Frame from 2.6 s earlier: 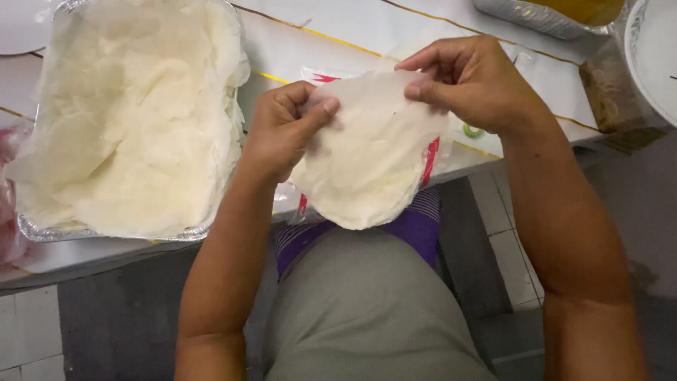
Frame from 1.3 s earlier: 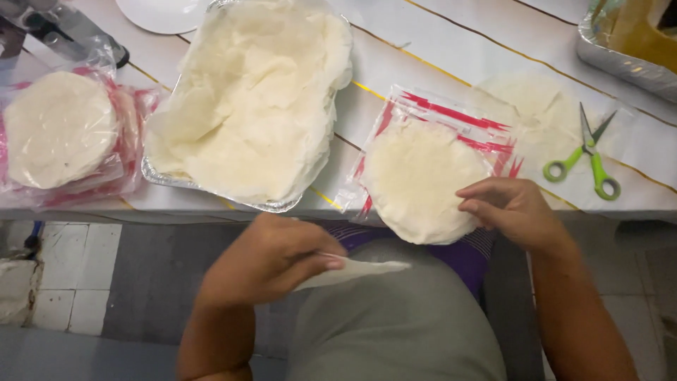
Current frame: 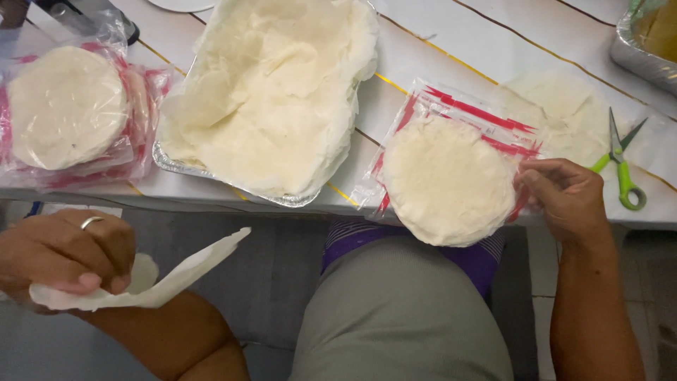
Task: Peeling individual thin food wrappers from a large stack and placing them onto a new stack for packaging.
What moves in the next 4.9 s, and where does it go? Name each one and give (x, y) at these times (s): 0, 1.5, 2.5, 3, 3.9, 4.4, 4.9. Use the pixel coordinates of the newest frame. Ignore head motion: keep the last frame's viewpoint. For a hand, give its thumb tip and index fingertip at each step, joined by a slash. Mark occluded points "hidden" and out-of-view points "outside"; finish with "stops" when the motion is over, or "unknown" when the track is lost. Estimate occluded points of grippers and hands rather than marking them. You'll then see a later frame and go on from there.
thin round translucent wrapper: (153, 288) (232, 118) (256, 128) stops
left hand: (81, 290)/(98, 288) (178, 107)/(169, 118) (177, 110)/(154, 107) (383, 232)/(379, 223) (418, 232)/(413, 229) (405, 236)/(399, 232) (396, 233)/(392, 227)
right hand: (525, 172)/(523, 166) (516, 177)/(517, 168) (537, 176)/(541, 168) (491, 242)/(512, 221) (465, 242)/(472, 227) (460, 240)/(461, 220) (454, 226)/(452, 213)

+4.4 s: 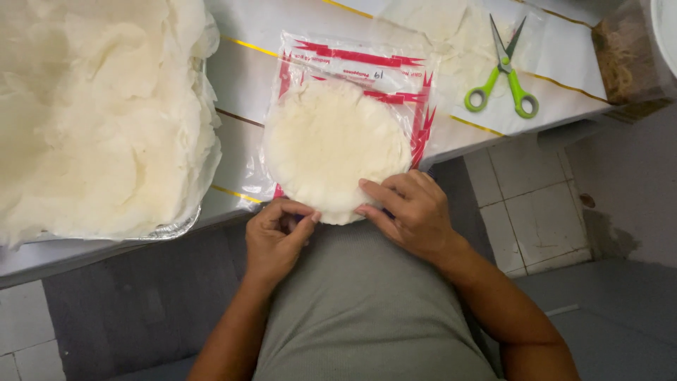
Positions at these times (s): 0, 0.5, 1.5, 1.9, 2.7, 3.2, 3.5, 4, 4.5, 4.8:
thin round translucent wrapper: (336, 149) (336, 149) (327, 151) (326, 150) (322, 151) (318, 152) (311, 150) (308, 145) (315, 151) (317, 154)
round stack of pale wrappers: (336, 151) (336, 151) (336, 151) (336, 151) (336, 151) (323, 152) stops
left hand: (316, 215)/(308, 213) (307, 214)/(301, 210) (308, 213)/(299, 212) (308, 213)/(299, 210) (309, 211)/(302, 212) (307, 215)/(303, 211) (308, 221)/(305, 206) (304, 224)/(300, 215) (299, 201)/(296, 197) (298, 200)/(299, 199)
right hand: (363, 207)/(359, 184) (353, 194)/(349, 180) (329, 213)/(332, 182) (331, 206)/(332, 179) (325, 202)/(325, 177) (321, 211)/(318, 185) (319, 204)/(314, 184) (342, 186)/(336, 176) (336, 204)/(335, 202) (335, 211)/(333, 207)

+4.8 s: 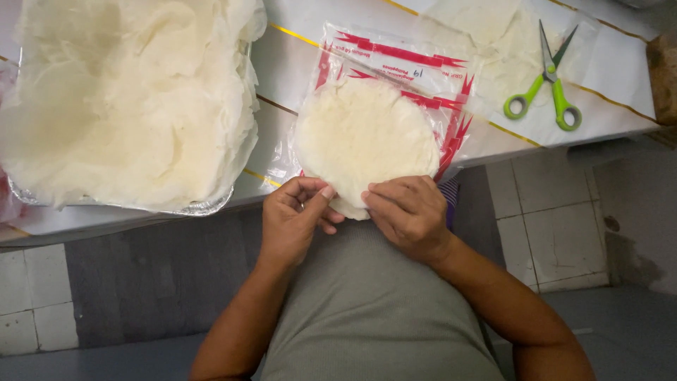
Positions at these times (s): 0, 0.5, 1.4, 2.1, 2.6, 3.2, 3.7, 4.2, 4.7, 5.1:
left hand: (329, 189)/(328, 188) (331, 194)/(332, 191) (353, 199)/(351, 198) (359, 205)/(351, 194) (354, 204)/(344, 205) (346, 206)/(339, 211) (347, 206)/(341, 209) (342, 197)/(342, 206) (340, 196)/(343, 207) (345, 196)/(348, 208)
right hand: (366, 203)/(365, 199) (359, 218)/(364, 190) (373, 184)/(363, 170) (373, 186)/(365, 175) (363, 196)/(354, 181) (364, 191)/(352, 169) (356, 192)/(349, 173) (352, 186)/(345, 178) (356, 174)/(349, 178) (362, 173)/(357, 175)

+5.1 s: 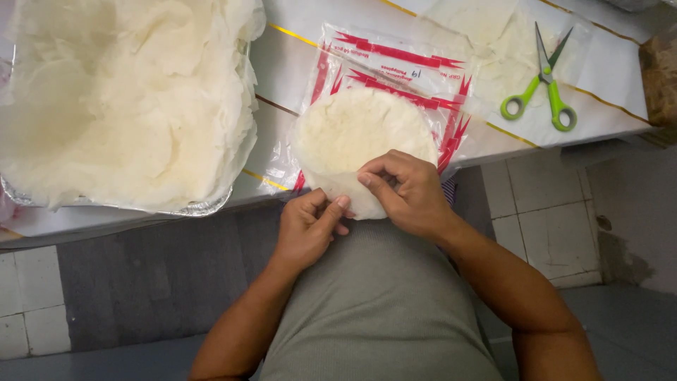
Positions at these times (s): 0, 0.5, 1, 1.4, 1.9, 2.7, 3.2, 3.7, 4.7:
thin round translucent wrapper: (364, 155) (364, 154) (364, 158) (365, 158) (364, 160) (364, 164) (362, 165) (360, 171) (361, 171)
right hand: (362, 173)/(357, 176) (349, 183)/(345, 188) (365, 174)/(361, 180) (350, 178)/(349, 185) (360, 180)/(360, 189) (370, 167)/(370, 178) (350, 184)/(355, 174) (357, 162)/(359, 170) (352, 175)/(352, 176)

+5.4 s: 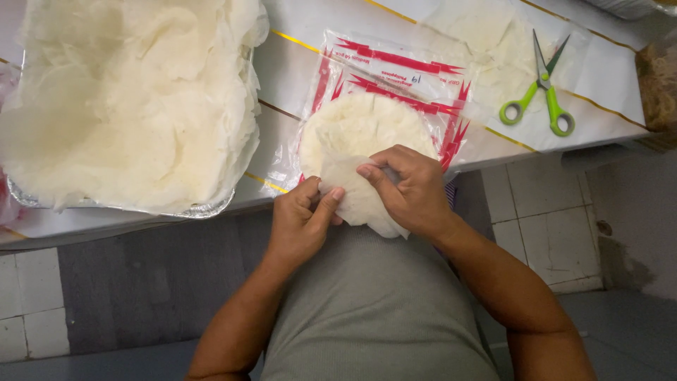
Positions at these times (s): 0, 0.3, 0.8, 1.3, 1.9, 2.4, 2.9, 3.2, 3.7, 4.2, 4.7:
thin round translucent wrapper: (358, 180) (358, 182) (358, 186) (355, 184) (354, 187) (357, 183) (357, 185) (355, 180) (357, 182) (349, 188) (347, 192)
left hand: (336, 191)/(337, 200) (339, 196)/(336, 204) (333, 183)/(334, 191) (330, 184)/(331, 196) (333, 183)/(330, 187) (332, 182)/(326, 190) (334, 185)/(320, 190) (330, 181)/(321, 191) (334, 184)/(325, 186) (321, 191)/(316, 199) (322, 200)/(294, 174)
right hand: (362, 163)/(363, 169) (362, 170)/(363, 176) (353, 180)/(352, 179) (358, 171)/(360, 174) (354, 178)/(354, 181) (349, 193)/(349, 194) (350, 186)/(349, 185) (353, 184)/(349, 184) (354, 190)/(349, 187) (346, 183)/(346, 184) (334, 195)/(333, 194)

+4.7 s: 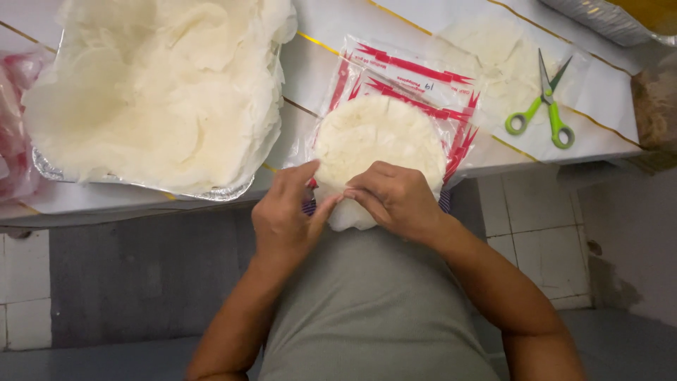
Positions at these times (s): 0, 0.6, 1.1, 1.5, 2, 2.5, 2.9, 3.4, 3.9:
thin round translucent wrapper: (362, 185) (371, 192) (382, 184) (391, 179) (395, 183) (397, 171) (389, 168) (396, 163) (384, 165)
left hand: (338, 192)/(313, 164) (338, 197)/(334, 175) (376, 191)/(376, 187) (372, 171)/(368, 174) (385, 182)/(381, 180) (389, 155)/(380, 161) (370, 146)/(366, 162) (400, 167)/(385, 165) (374, 141)/(366, 159)
right hand: (350, 187)/(348, 187) (395, 207)/(394, 177) (390, 195)/(398, 165) (420, 190)/(451, 157) (408, 184)/(427, 156) (409, 159)/(411, 159) (407, 160)/(407, 162) (400, 149)/(402, 150) (397, 143)/(399, 151)

